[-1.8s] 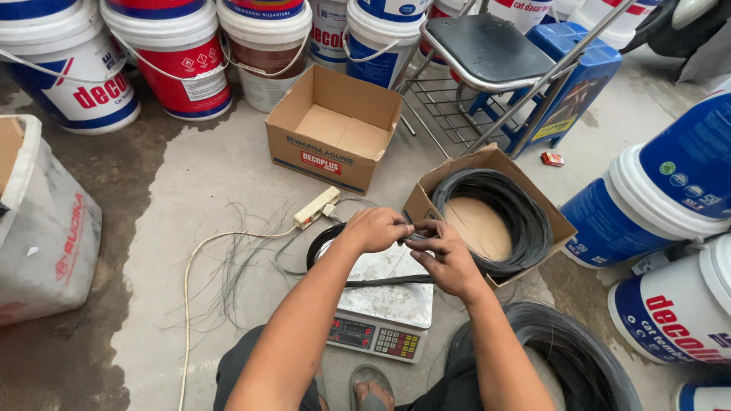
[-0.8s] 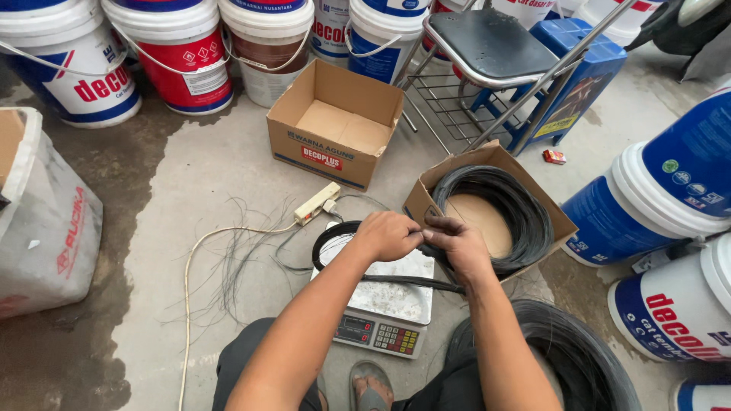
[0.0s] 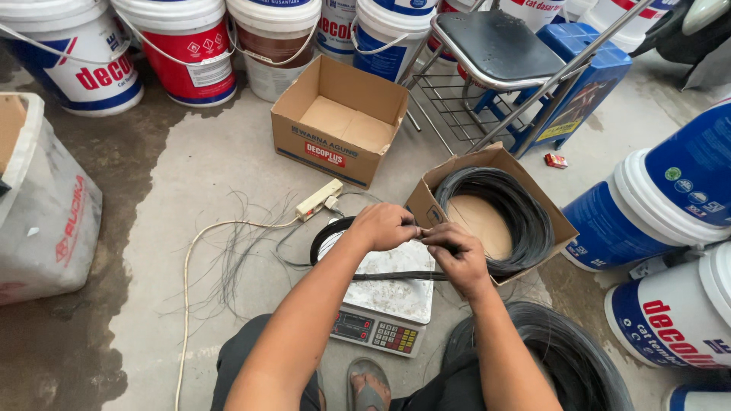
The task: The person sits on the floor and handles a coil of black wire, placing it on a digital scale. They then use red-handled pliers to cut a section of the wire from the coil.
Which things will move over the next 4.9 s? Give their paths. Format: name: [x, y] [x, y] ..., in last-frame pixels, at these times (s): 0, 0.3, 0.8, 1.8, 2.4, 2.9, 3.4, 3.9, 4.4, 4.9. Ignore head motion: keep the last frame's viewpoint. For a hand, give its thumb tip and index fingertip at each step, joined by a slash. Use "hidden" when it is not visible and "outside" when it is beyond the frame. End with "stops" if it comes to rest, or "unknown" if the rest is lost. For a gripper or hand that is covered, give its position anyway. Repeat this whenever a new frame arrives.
right hand: [426, 247]/[422, 241] [421, 242]/[421, 241] [423, 240]/[419, 226] [419, 240]/[421, 234] [424, 233]/[430, 222] [420, 244]/[432, 202] [422, 240]/[417, 229] [417, 233]/[418, 226] [413, 245]/[424, 212] [413, 248]/[421, 234]

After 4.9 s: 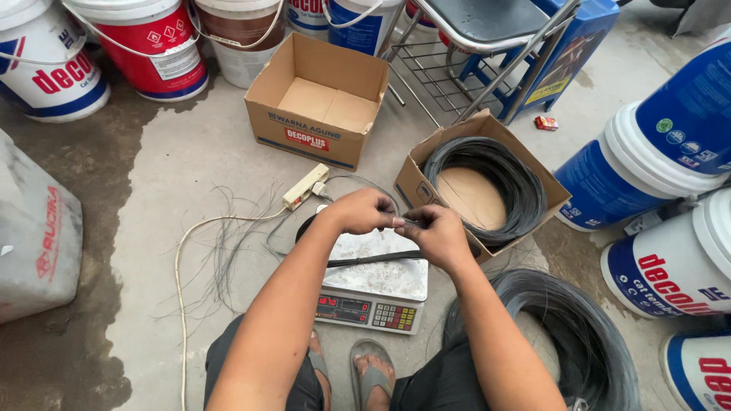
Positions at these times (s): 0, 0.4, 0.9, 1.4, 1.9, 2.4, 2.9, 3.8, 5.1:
small tied coil of black wire: [386, 239] [384, 238] [383, 248] [375, 237] [373, 214] [397, 228] [436, 189] [499, 201] [489, 189]
left hand: [400, 224]/[392, 227] [394, 209]/[385, 221] [385, 220]/[378, 231] [353, 230]/[342, 209] [318, 177]/[307, 180] [349, 193]/[332, 179] [365, 181]/[354, 157] [443, 173]/[423, 157] [449, 187]/[434, 165]
right hand: [399, 229]/[406, 215] [391, 218]/[394, 212] [383, 226]/[388, 225] [430, 223]/[442, 198] [438, 195]/[442, 203] [480, 193]/[484, 202] [510, 204]/[515, 218] [562, 245]/[569, 243] [526, 228]/[547, 222]

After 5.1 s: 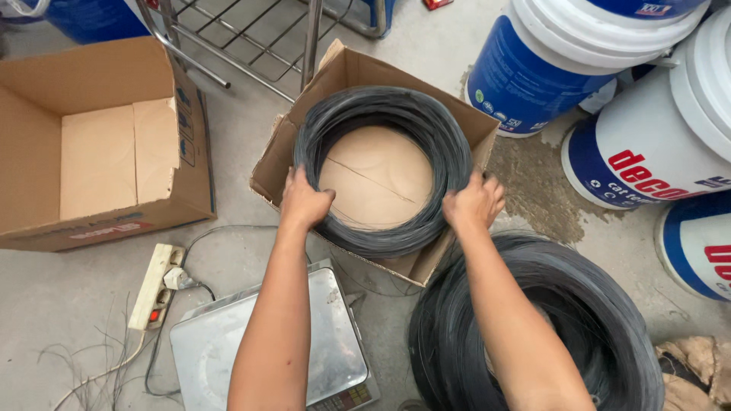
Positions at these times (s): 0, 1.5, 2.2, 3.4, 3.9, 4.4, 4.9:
small tied coil of black wire: [383, 171] [376, 179] [398, 208] stops
left hand: [330, 195]/[301, 165] [340, 225]/[312, 182] [432, 330]/[404, 258] [534, 395]/[521, 367] outside/[513, 405] outside/[499, 410] outside/[489, 395]
right hand: [453, 193]/[476, 170] [420, 208]/[443, 175] [468, 303]/[498, 256] outside outside/[557, 409] outside outside

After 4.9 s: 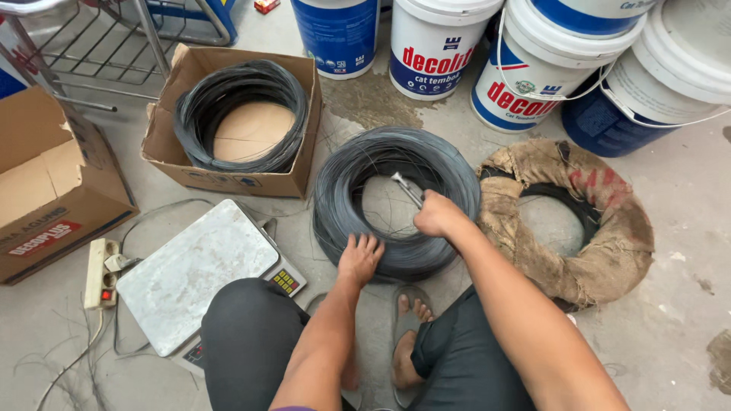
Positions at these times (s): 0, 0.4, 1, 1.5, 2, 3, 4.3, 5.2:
red-handled pliers: [425, 207] [414, 229] [390, 224] [383, 232] [377, 243] [383, 238] [390, 243] [423, 219]
loose bundle of black wire loops: hidden hidden hidden hidden hidden hidden [395, 206] [419, 172]
left hand: [375, 258]/[383, 243] [381, 252]/[381, 255] [345, 220]/[295, 245] [359, 243]/[339, 248] [349, 233]/[338, 232] [357, 243]/[335, 251] [355, 216]/[342, 216] [432, 159]/[421, 151]
right hand: [415, 217]/[425, 202] [406, 228]/[410, 215] [387, 232]/[393, 217] [385, 242]/[385, 228] [378, 252]/[378, 238] [384, 246]/[383, 232] [370, 253]/[374, 231] [399, 214]/[403, 197]

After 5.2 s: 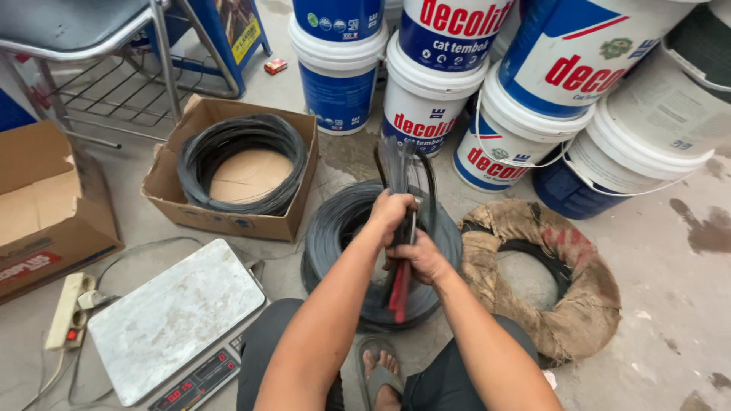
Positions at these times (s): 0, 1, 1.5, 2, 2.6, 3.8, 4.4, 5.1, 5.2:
red-handled pliers: [405, 260] [471, 228] [440, 239] [437, 234] [458, 224] [432, 234] [446, 230] [455, 226] [461, 225]
loose bundle of black wire loops: [403, 217] [448, 204] [412, 224] [409, 231] [434, 213] [412, 228] [430, 224] stops
left hand: [415, 206]/[406, 199] [383, 224]/[348, 221] [424, 169]/[416, 163] [438, 182]/[420, 169] [350, 251]/[312, 246] [368, 206]/[372, 216] [465, 241]/[447, 216] [404, 178]/[353, 155] [386, 182]/[340, 175]
right hand: [384, 255]/[388, 239] [447, 213]/[458, 204] [419, 223]/[428, 213] [419, 219]/[421, 207] [439, 206]/[448, 201] [413, 218]/[420, 213] [423, 202]/[433, 198] [441, 204]/[440, 191] [444, 204]/[442, 192]

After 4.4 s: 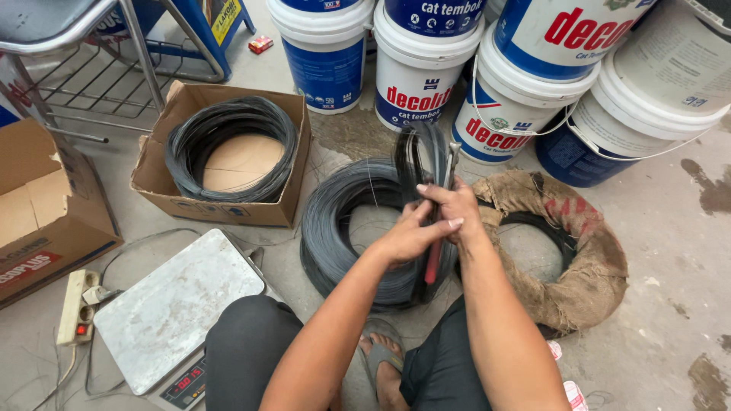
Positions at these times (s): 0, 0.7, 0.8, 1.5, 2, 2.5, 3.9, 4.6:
red-handled pliers: [442, 212] [450, 209] [456, 207] [468, 208] [449, 212] [446, 210] [476, 208] [438, 240]
loose bundle of black wire loops: [425, 208] [424, 212] [424, 209] [433, 196] [424, 205] [423, 214] [381, 184] [380, 141]
left hand: [460, 225]/[442, 199] [391, 163]/[338, 141] [375, 168]/[328, 163] [340, 192]/[328, 204] [398, 192]/[390, 195] [369, 195]/[329, 192] [383, 111]/[383, 129] [361, 103]/[366, 124]
right hand: [417, 185]/[428, 180] [434, 186]/[433, 172] [437, 187]/[435, 174] [449, 191]/[451, 172] [430, 198]/[438, 180] [435, 180]/[431, 189] [491, 170]/[473, 169] [424, 228]/[426, 225]

